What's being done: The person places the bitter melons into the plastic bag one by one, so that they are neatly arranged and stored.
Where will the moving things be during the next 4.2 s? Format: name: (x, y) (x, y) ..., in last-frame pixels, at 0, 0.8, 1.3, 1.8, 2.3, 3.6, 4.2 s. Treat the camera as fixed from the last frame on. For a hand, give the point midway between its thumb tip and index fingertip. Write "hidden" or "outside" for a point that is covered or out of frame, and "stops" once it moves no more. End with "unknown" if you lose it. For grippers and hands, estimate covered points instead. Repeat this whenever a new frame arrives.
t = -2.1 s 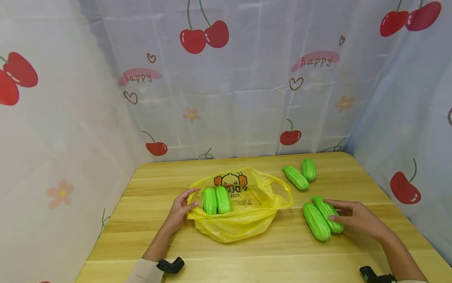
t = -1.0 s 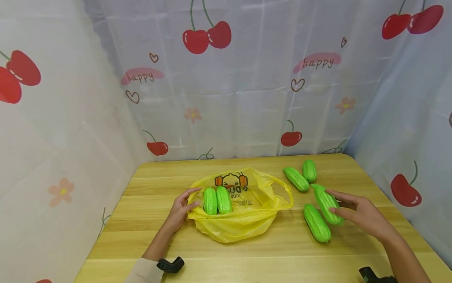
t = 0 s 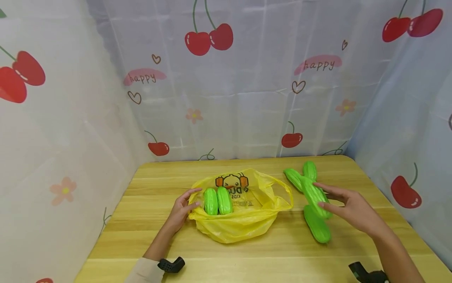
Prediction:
green bitter melon: (316, 197) (296, 190) (282, 189) (268, 188) (255, 189) (239, 191) (238, 192)
right hand: (318, 193) (299, 187) (285, 185) (271, 185) (256, 186) (239, 186) (239, 186)

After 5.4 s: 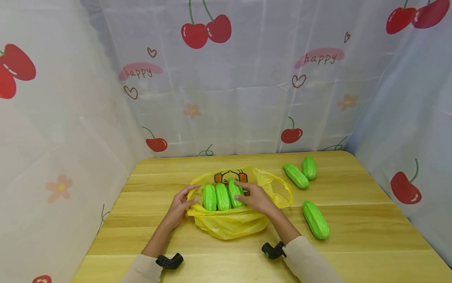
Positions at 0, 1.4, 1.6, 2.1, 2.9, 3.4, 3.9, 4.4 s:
right hand: (236, 189) (235, 192) (235, 193) (235, 191) (239, 181) (239, 179) (257, 182) (280, 186)

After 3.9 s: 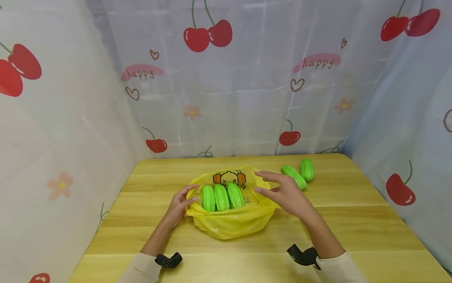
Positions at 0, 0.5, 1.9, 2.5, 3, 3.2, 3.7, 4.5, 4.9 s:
green bitter melon: (314, 221) (314, 221) (314, 221) (313, 222) (312, 221) (313, 217) (306, 209) (289, 196) (277, 191)
right hand: (256, 182) (278, 186) (310, 211) (310, 217) (309, 216) (310, 212) (304, 205) (289, 191) (278, 188)

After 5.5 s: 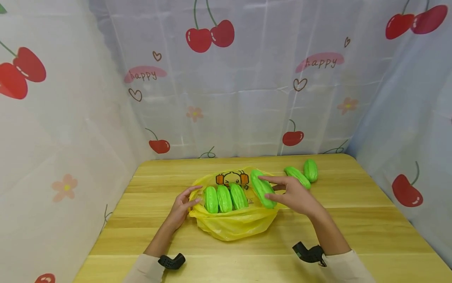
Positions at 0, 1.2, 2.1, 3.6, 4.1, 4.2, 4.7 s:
green bitter melon: (263, 189) (250, 185) (247, 189) (251, 193) stops
right hand: (263, 186) (251, 183) (246, 186) (250, 189) stops

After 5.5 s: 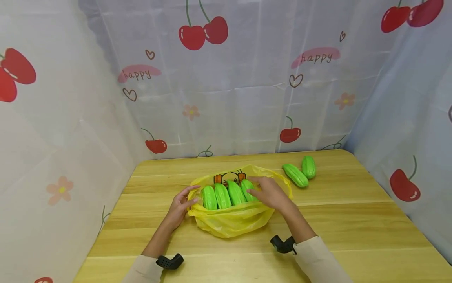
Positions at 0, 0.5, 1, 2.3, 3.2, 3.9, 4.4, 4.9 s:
right hand: (249, 184) (255, 174) (269, 163) (296, 165) (296, 164) (293, 170) (293, 172) (297, 167)

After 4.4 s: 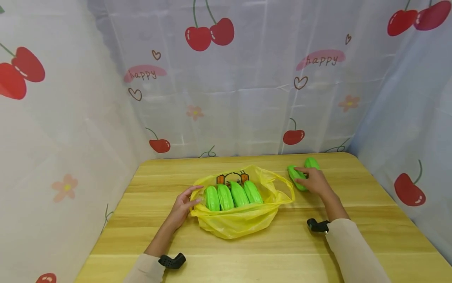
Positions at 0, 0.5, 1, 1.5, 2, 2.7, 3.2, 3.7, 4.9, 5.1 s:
green bitter melon: (298, 178) (301, 174) (300, 169) (296, 166) (291, 167) (280, 169) (272, 172) (260, 178) (233, 191) (229, 194)
right hand: (297, 173) (301, 169) (301, 166) (297, 163) (292, 164) (281, 165) (273, 168) (261, 174) (232, 187) (228, 189)

